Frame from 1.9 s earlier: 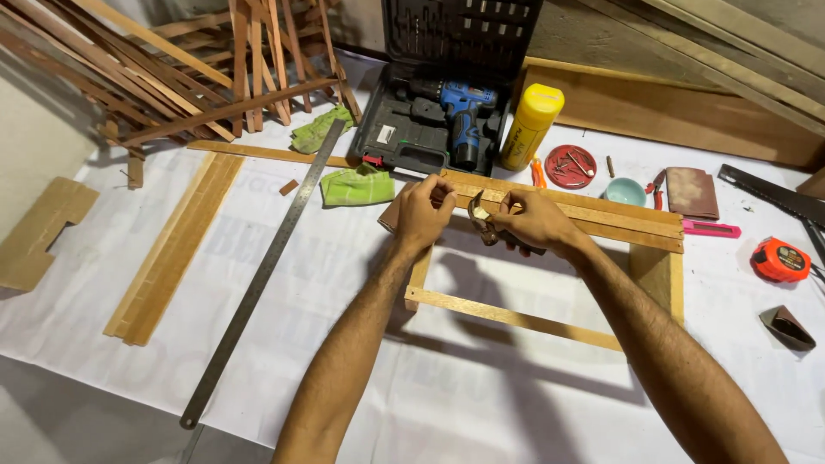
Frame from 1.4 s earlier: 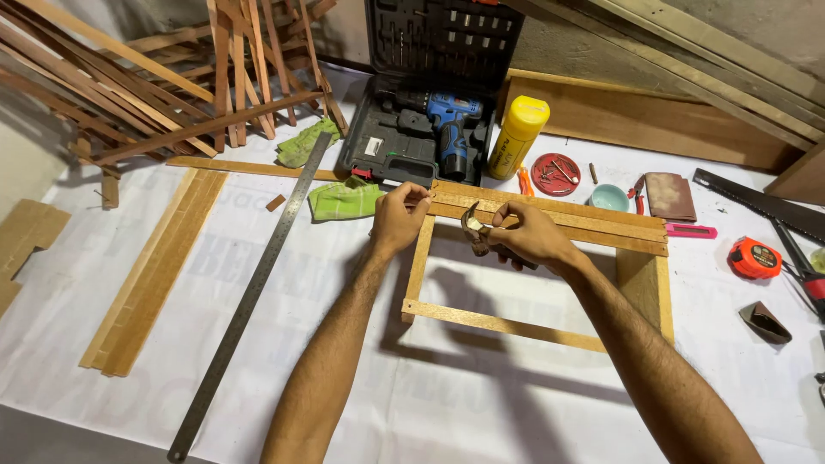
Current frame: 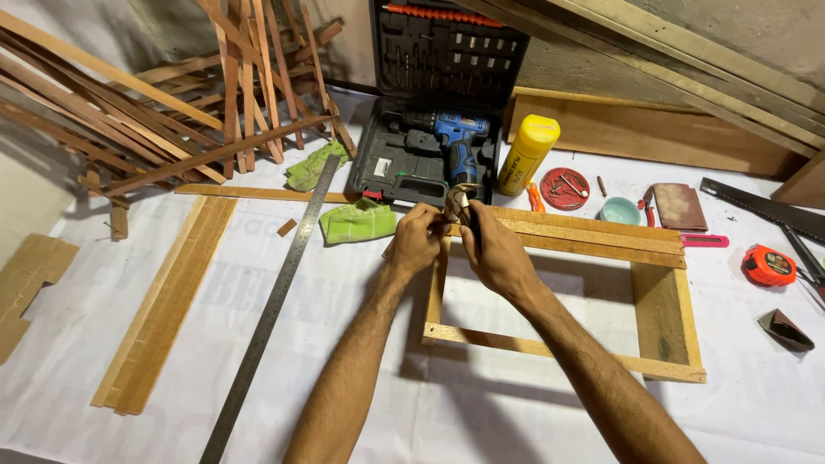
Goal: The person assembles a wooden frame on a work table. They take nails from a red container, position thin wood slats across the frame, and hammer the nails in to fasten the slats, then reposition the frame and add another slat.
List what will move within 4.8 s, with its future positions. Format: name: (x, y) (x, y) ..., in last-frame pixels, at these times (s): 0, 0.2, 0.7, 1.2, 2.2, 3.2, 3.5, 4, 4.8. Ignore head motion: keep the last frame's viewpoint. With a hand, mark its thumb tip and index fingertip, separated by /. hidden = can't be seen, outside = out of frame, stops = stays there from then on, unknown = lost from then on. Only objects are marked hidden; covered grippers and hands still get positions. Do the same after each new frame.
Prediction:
claw hammer with black handle: (469, 220) (473, 213) (468, 228) (472, 226) (475, 217) (463, 230) (473, 217) (462, 228) (520, 221)
left hand: (445, 224)/(446, 221) (443, 226)/(445, 219) (441, 230)/(444, 218) (438, 229)/(442, 220) (439, 232)/(432, 220) (441, 231)/(428, 220) (439, 231)/(428, 219) (440, 233)/(428, 221) (470, 233)/(468, 219)
right hand: (464, 229)/(470, 203) (465, 227)/(475, 198) (465, 239)/(475, 210) (467, 237)/(473, 214) (470, 238)/(476, 212) (462, 247)/(471, 217) (472, 232)/(480, 204) (460, 240)/(468, 214) (512, 233)/(525, 207)

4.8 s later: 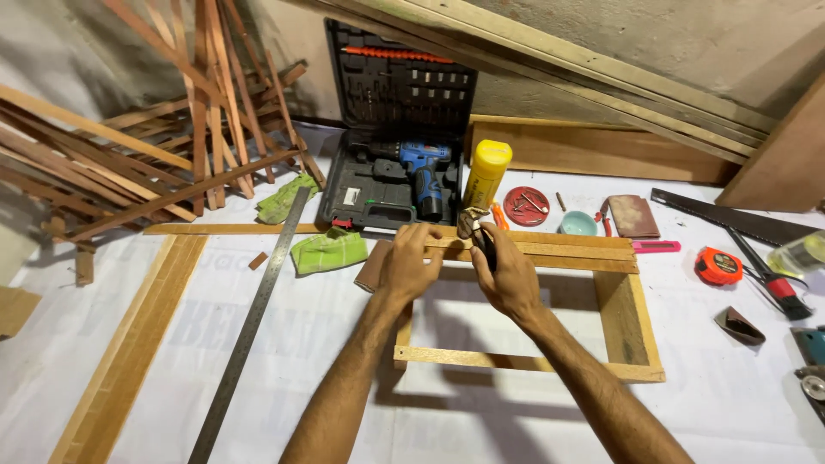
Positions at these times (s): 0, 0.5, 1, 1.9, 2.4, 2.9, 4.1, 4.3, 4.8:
claw hammer with black handle: (481, 237) (646, 263) (687, 298) (675, 304) stops
thin wooden slat: (144, 354) (144, 354) (144, 354) (144, 354) (144, 354) (144, 354) (42, 297) (29, 293) (154, 283)
left hand: (438, 251)/(436, 238) (586, 297)/(591, 263) (668, 326)/(674, 297) (666, 296)/(661, 282) (437, 263)/(432, 251) (225, 287)/(218, 279) (155, 306)/(143, 295) (159, 296)/(152, 292) (259, 270)/(253, 257)
right hand: (476, 249)/(486, 224) (641, 277)/(657, 252) (682, 313)/(691, 287) (676, 273)/(677, 243) (473, 266)/(451, 240) (276, 291)/(255, 274) (198, 283)/(168, 281) (192, 274)/(172, 268) (304, 256)/(285, 242)

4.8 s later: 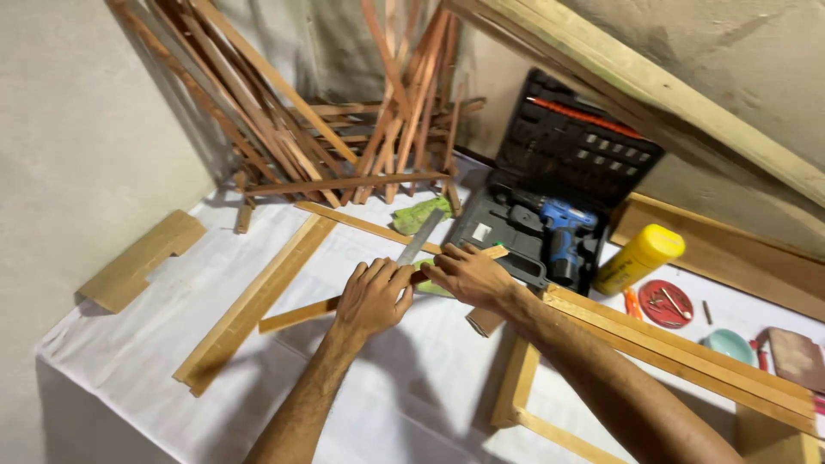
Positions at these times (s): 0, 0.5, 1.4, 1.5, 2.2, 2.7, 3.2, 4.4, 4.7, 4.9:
thin wooden slat: (384, 290) (559, 335) (690, 396) (688, 394) (686, 389) (680, 378) (691, 381) (688, 373) stops
left hand: (407, 287)/(406, 272) (600, 359)/(601, 338) (723, 414)/(726, 402) (721, 417)/(727, 403) (721, 412)/(731, 403) (719, 409)/(725, 399) (803, 457)/(816, 440) outside outside outside
right hand: (440, 282)/(427, 264) (620, 358)/(615, 334) (754, 437)/(754, 419) (751, 435)/(750, 418) (753, 439)/(754, 412) (785, 451)/(787, 431) outside outside outside outside

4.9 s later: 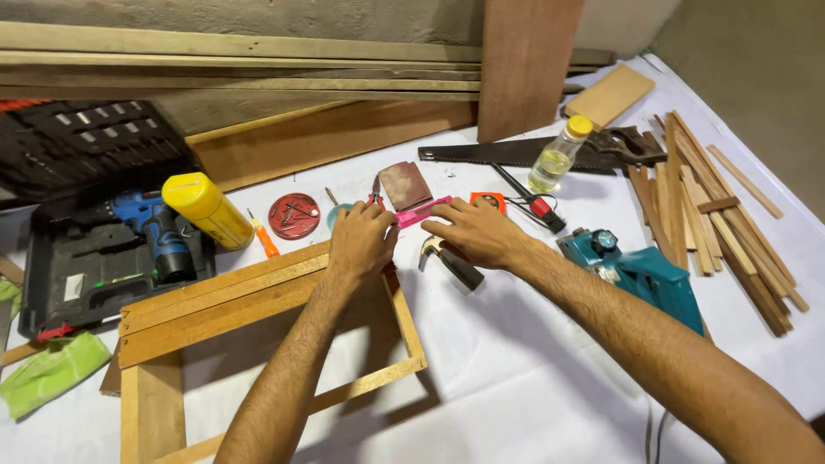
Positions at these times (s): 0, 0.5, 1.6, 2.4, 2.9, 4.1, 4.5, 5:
left hand: (396, 228)/(393, 223) (323, 205)/(319, 202) (288, 212)/(288, 205) (288, 211)/(288, 206) (297, 190)/(291, 191) (398, 246)/(390, 248) (411, 267)/(404, 267) (380, 268)/(375, 270)
right hand: (447, 245)/(425, 226) (368, 215)/(350, 201) (312, 205)/(309, 200) (315, 213)/(307, 204) (298, 183)/(302, 183) (401, 242)/(399, 238) (422, 270)/(413, 259) (444, 278)/(451, 250)

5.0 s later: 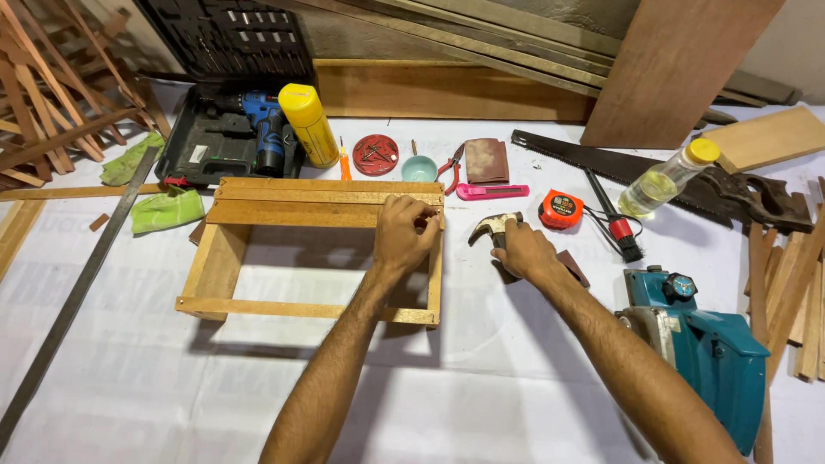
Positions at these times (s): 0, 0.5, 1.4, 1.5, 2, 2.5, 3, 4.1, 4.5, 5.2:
claw hammer with black handle: (503, 245) (506, 222) (485, 240) (485, 240) (491, 216) (465, 212) (474, 198) stops
right hand: (492, 253)/(510, 231) (503, 229)/(517, 225) (488, 230)/(475, 241) (486, 232)/(473, 243) (487, 219)/(482, 236) (458, 229)/(472, 219) (466, 217)/(480, 209) (465, 228)/(479, 223) stops

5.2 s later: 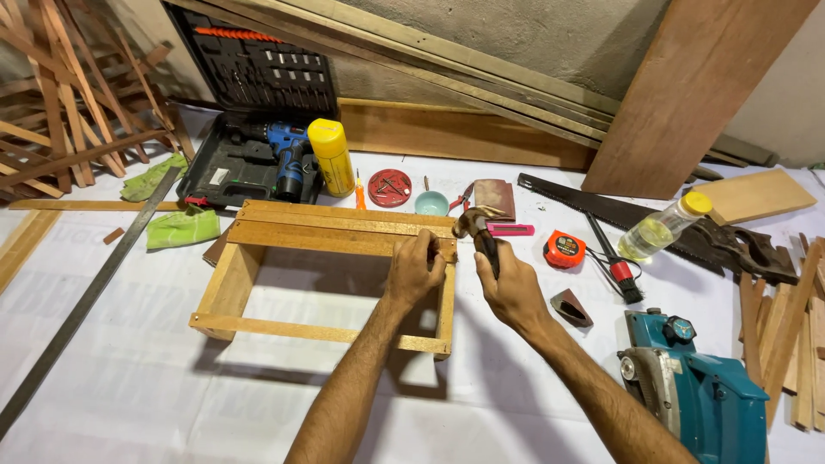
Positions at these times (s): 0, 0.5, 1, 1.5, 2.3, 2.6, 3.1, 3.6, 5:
claw hammer with black handle: (482, 238) (497, 244) (498, 277) (496, 282) (482, 263) stops
left hand: (439, 254)/(434, 246) (442, 254)/(438, 246) (464, 265)/(454, 250) (464, 266)/(454, 250) (375, 201)/(370, 190) (369, 183)/(368, 173) (373, 191)/(377, 180) stops
right hand: (474, 261)/(487, 263) (490, 259)/(500, 263) (493, 292)/(509, 277) (492, 298)/(504, 278) (393, 202)/(393, 186) (384, 194)/(385, 181) (396, 187)/(393, 182) (394, 177)/(392, 176) (391, 183)/(388, 177)

